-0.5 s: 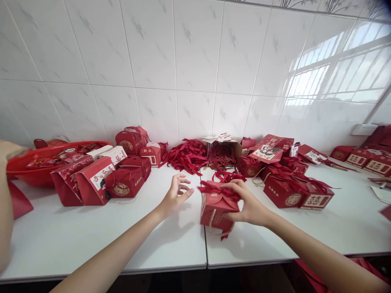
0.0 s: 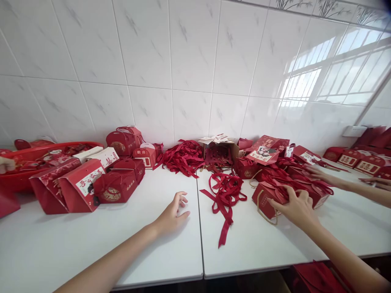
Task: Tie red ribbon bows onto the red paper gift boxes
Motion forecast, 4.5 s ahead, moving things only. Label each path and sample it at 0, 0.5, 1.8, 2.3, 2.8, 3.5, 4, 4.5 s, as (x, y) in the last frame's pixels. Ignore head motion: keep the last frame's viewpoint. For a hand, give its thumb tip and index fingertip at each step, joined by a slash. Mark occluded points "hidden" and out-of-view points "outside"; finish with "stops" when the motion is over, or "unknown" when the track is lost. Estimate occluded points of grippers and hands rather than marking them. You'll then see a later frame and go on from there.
red gift box with red cord handles: (119, 181) (119, 181) (192, 225) (193, 225) (196, 225) (191, 229) (191, 230) (188, 230)
red satin ribbon: hidden hidden (221, 204) (212, 202) (213, 208) (212, 215) (228, 193) (195, 230)
left hand: (187, 212)/(187, 197) (154, 195)/(151, 181) (178, 208)/(186, 204) (187, 225)/(184, 212) (191, 224)/(197, 206) (189, 193)/(193, 196) (180, 205)/(182, 194) (173, 206)/(174, 192)

